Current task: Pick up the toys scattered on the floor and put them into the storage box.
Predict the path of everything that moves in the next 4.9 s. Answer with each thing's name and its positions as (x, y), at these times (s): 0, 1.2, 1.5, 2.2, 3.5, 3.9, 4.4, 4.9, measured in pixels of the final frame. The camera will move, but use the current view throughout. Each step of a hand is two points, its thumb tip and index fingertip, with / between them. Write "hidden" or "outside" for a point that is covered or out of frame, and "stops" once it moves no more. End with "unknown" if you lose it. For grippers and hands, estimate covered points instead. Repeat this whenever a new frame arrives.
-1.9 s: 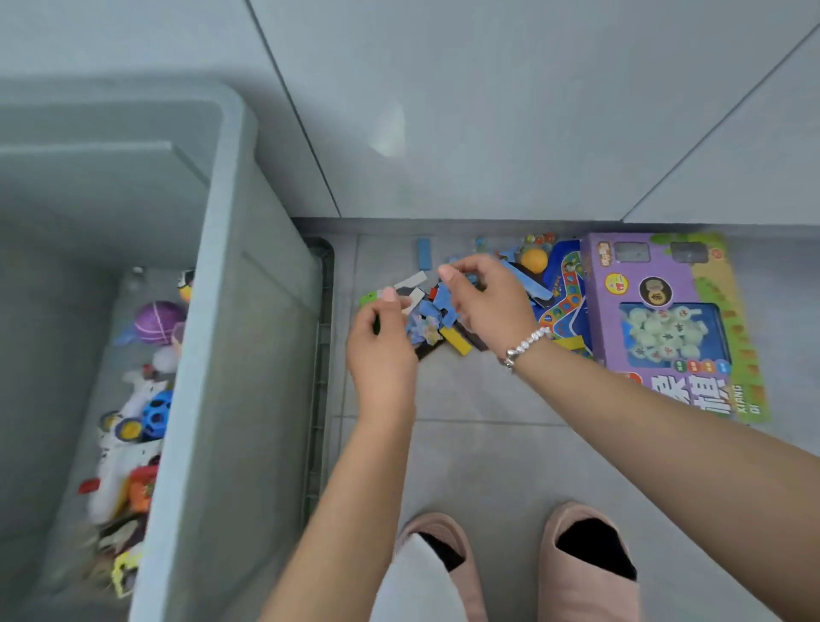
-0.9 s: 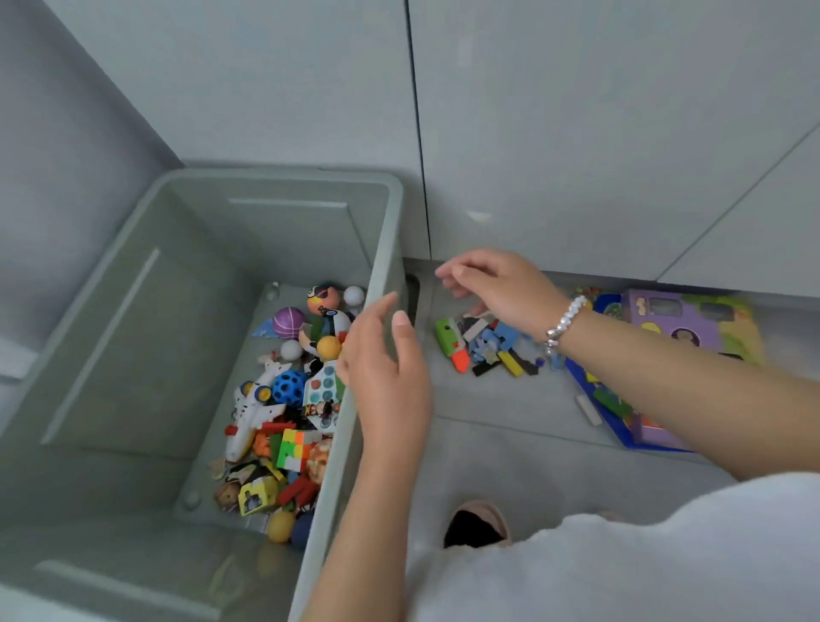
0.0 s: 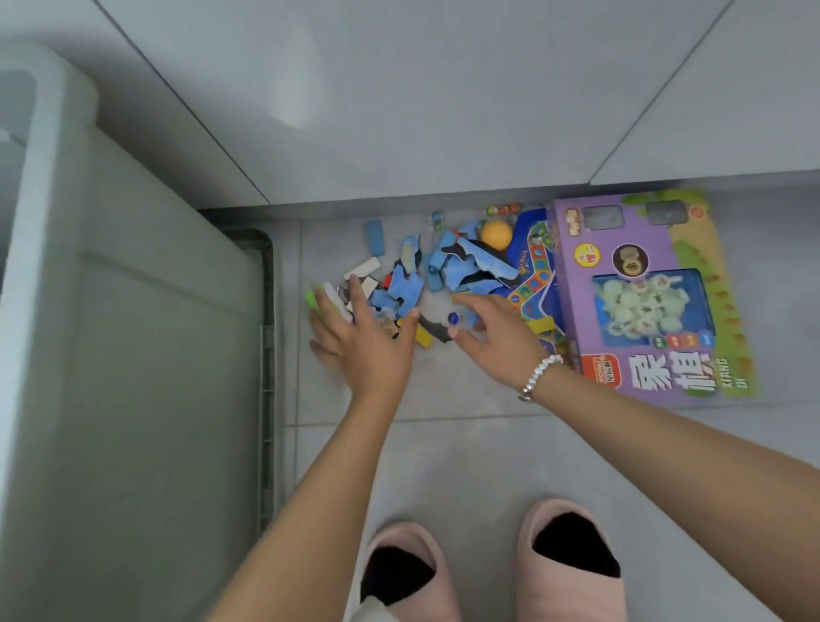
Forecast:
bunch of multicolored blocks and puzzle pieces: (388, 312) (389, 312) (390, 311) (353, 272) outside hidden hidden hidden
black rectangular block: hidden hidden (406, 361) (401, 358) (401, 358) (401, 358) (409, 334) (417, 302)
left hand: (413, 307)/(351, 277) (387, 294)/(356, 276) (383, 289)/(359, 279) (336, 238)/(316, 240) (149, 256)/(149, 205) (388, 305)/(374, 291) (420, 336)/(393, 317) (429, 301)/(407, 283)
right hand: (450, 326)/(452, 292) (405, 306)/(416, 280) (405, 299)/(409, 285) (378, 257)/(379, 233) (263, 254)/(240, 247) (436, 305)/(432, 292) (474, 328)/(472, 316) (471, 316)/(477, 305)

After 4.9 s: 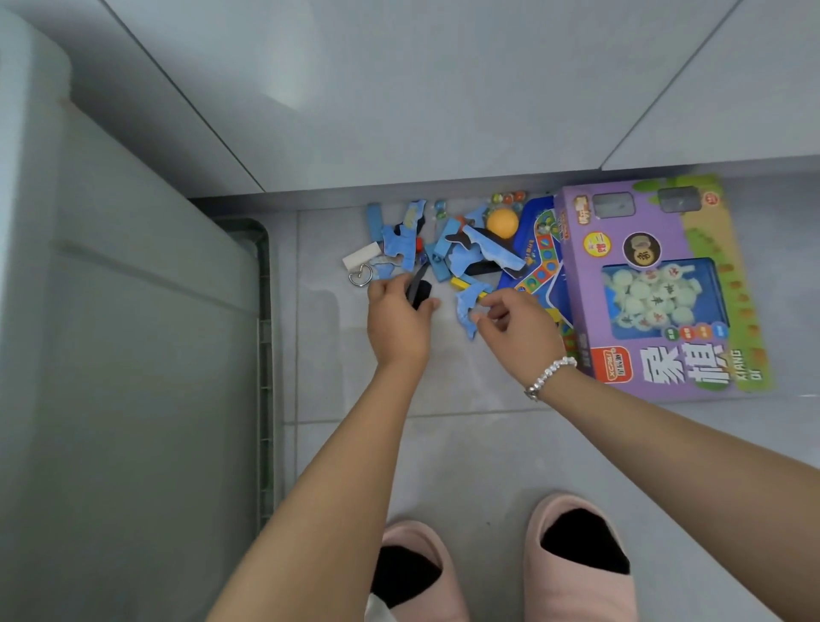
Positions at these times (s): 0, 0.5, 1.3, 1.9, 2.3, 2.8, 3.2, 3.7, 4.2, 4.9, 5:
black rectangular block: (420, 295) (439, 300) (469, 294) (454, 317) (440, 314) (448, 316) (457, 314) (465, 308) (309, 308) hidden hidden
bunch of blue puzzle pieces with a red block: (400, 245) (400, 245) (402, 241) (381, 264) (344, 263) (354, 308) (368, 289) (371, 288) outside hidden hidden
left hand: (432, 294)/(410, 275) (459, 295)/(437, 297) (421, 246)/(395, 228) (391, 269)/(371, 258) (365, 262)/(345, 251) (378, 309)/(357, 303) (389, 292)/(369, 291) (394, 288)/(372, 302) (149, 207)/(102, 270) outside outside
right hand: (477, 309)/(483, 298) (468, 281)/(456, 282) (462, 263)/(461, 271) (433, 311)/(445, 303) (415, 312)/(437, 309) (433, 314)/(429, 314) (439, 312)/(436, 313) (444, 304)/(439, 309) (232, 241)/(234, 271) outside outside

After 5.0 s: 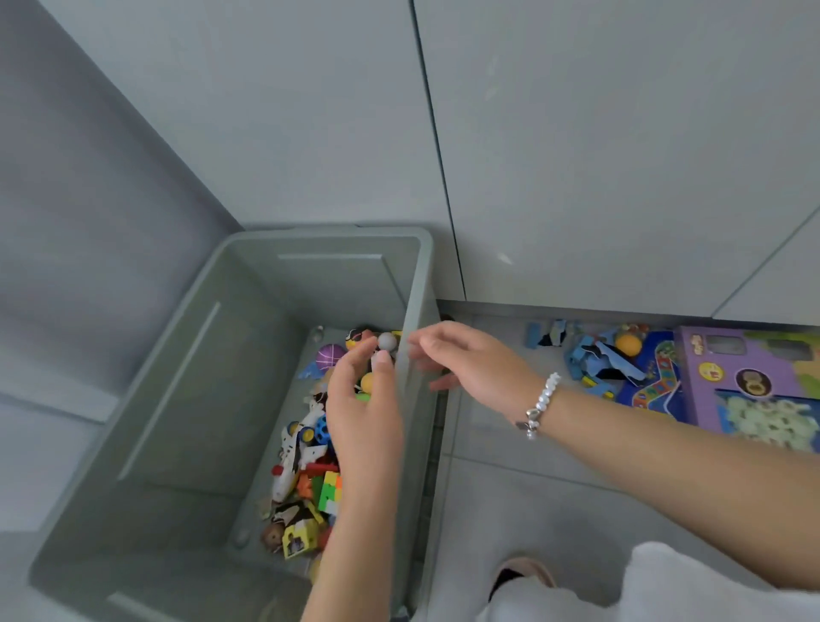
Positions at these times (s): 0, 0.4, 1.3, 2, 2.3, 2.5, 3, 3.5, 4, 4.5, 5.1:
bunch of blue sea-animal pieces and an orange ball: (606, 359) (603, 358) (596, 355) (583, 351) (583, 360) (582, 359) (579, 362) (575, 358) (398, 300) (382, 332) (364, 365)
left hand: (380, 349)/(380, 332) (543, 294)/(550, 292) (587, 351)/(581, 329) (575, 340)/(570, 333) (572, 341)/(574, 335) (572, 342)/(575, 335) (571, 349)/(571, 340) (566, 343)/(565, 331) (385, 286)/(381, 257) (360, 307)/(353, 296) (527, 309)/(526, 298)
right hand: (422, 335)/(404, 341) (575, 294)/(561, 299) (595, 358)/(606, 329) (577, 350)/(586, 335) (579, 344)/(583, 340) (577, 345)/(583, 341) (575, 347)/(577, 342) (574, 341)/(568, 342) (393, 282)/(391, 260) (374, 291)/(355, 277) (547, 318)/(538, 311)

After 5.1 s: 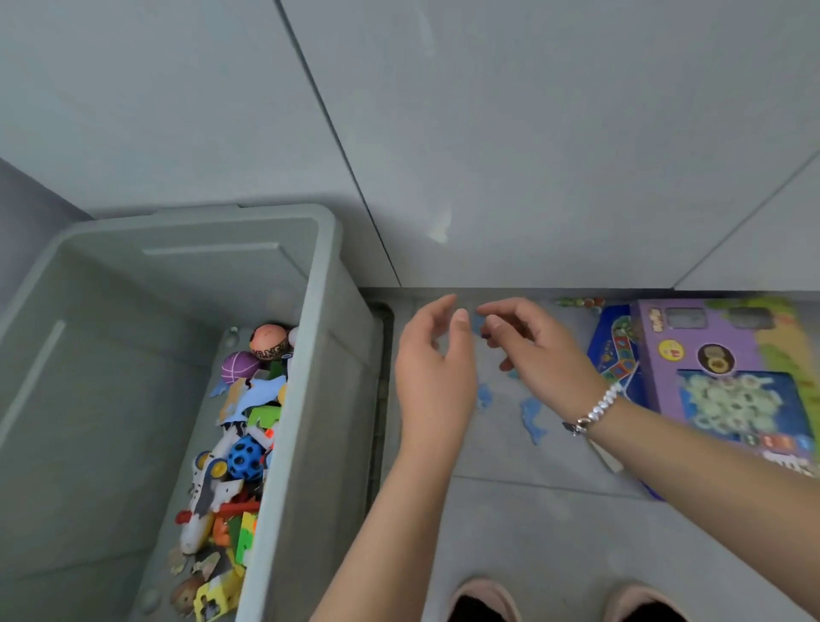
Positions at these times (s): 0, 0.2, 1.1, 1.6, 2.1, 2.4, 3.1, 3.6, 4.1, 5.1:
handful of colorful glass marbles: (580, 303) (580, 303) (580, 303) (580, 303) (580, 303) (580, 303) hidden hidden (587, 314) (602, 346)
left hand: (460, 310)/(459, 293) (488, 322)/(490, 313) (509, 321)/(497, 302) (499, 323)/(487, 307) (506, 321)/(502, 313) (566, 328)/(558, 312) (584, 329)/(599, 297) (589, 322)/(604, 295) (587, 320)/(593, 308) (606, 346)/(608, 331)
right hand: (487, 316)/(476, 309) (521, 328)/(510, 324) (518, 323)/(523, 295) (516, 323)/(521, 313) (539, 323)/(538, 329) (601, 327)/(590, 331) (616, 318)/(606, 341) (616, 317)/(605, 339) (616, 318)/(606, 341) (601, 324)/(573, 328)

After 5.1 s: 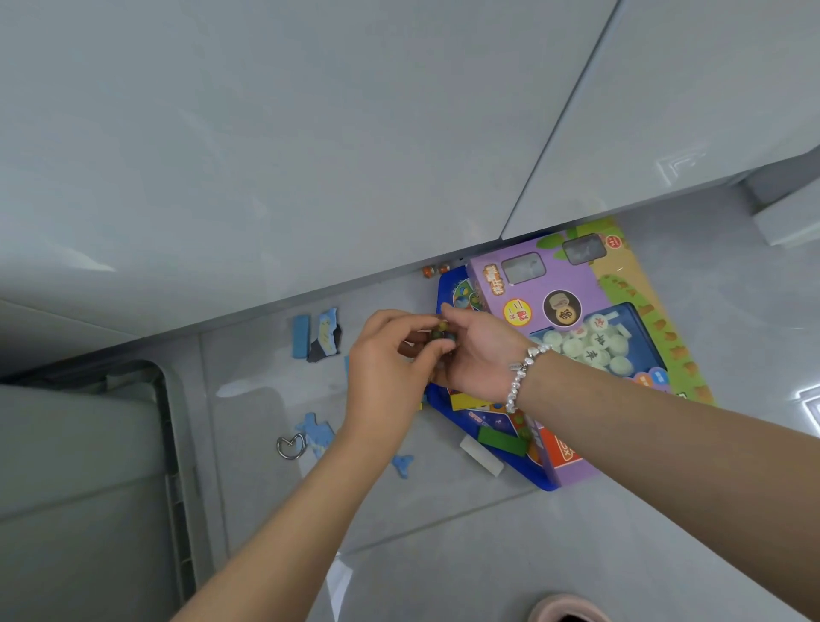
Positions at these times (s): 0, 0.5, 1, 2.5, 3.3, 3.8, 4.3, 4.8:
handful of colorful glass marbles: (442, 335) (488, 346) (490, 345) (425, 369) (459, 377) (471, 372) (472, 371) (460, 365)
left hand: (444, 339)/(441, 317) (443, 288)/(441, 266) (440, 279)/(433, 264) (405, 362)/(400, 348) (423, 361)/(413, 342) (432, 357)/(434, 324) (430, 350)/(430, 335) (432, 338)/(432, 315)
right hand: (435, 305)/(405, 320) (477, 297)/(455, 327) (480, 298)/(457, 326) (415, 327)/(399, 352) (446, 335)/(429, 358) (457, 331)/(441, 356) (460, 331)/(442, 355) (449, 323)/(430, 344)

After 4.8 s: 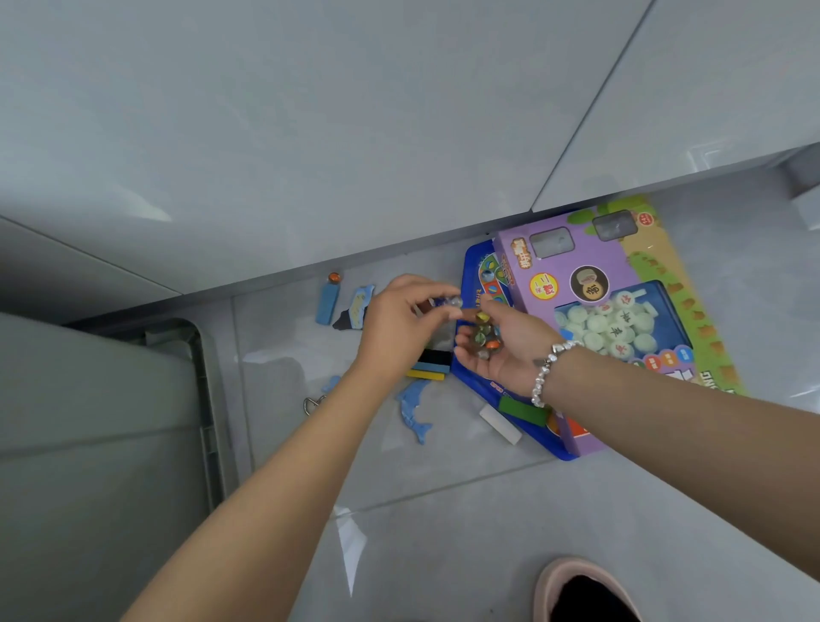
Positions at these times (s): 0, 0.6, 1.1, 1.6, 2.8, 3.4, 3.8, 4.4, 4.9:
handful of colorful glass marbles: (484, 335) (484, 334) (488, 337) (463, 328) (470, 347) (114, 454) outside hidden hidden
left hand: (459, 307)/(459, 285) (431, 321)/(427, 305) (433, 335)/(430, 323) (403, 299)/(401, 296) (461, 348)/(455, 330) outside unknown
right hand: (475, 294)/(456, 314) (474, 293)/(454, 312) (477, 297)/(457, 318) (453, 290)/(433, 306) (454, 306)/(436, 325) (61, 340)/outside unknown

